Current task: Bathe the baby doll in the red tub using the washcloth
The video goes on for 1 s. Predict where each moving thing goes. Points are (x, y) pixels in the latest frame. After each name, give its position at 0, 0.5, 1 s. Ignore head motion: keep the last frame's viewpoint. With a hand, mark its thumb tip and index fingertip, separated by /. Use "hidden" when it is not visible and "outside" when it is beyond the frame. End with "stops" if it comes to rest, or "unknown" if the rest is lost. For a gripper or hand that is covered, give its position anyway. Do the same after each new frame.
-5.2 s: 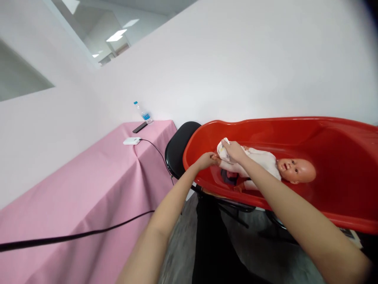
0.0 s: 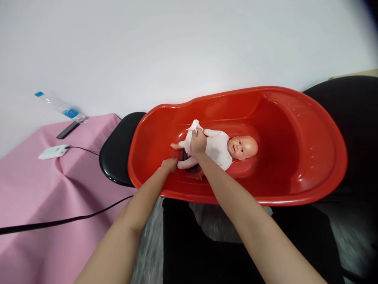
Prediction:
white patterned washcloth: (191, 136) (186, 133) (291, 182)
left hand: (178, 165)/(178, 163) (182, 164)/(180, 162) (182, 155)/(183, 153)
right hand: (195, 130)/(191, 132) (192, 126)/(190, 129) (312, 195)/(309, 188)

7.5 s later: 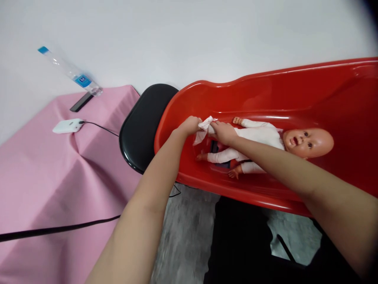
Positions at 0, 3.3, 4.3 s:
white patterned washcloth: (204, 129) (203, 131) (202, 115)
left hand: (203, 131)/(201, 132) (198, 137)/(198, 134) (197, 116)/(197, 117)
right hand: (209, 134)/(210, 126) (209, 134)/(211, 130) (209, 139)/(210, 136)

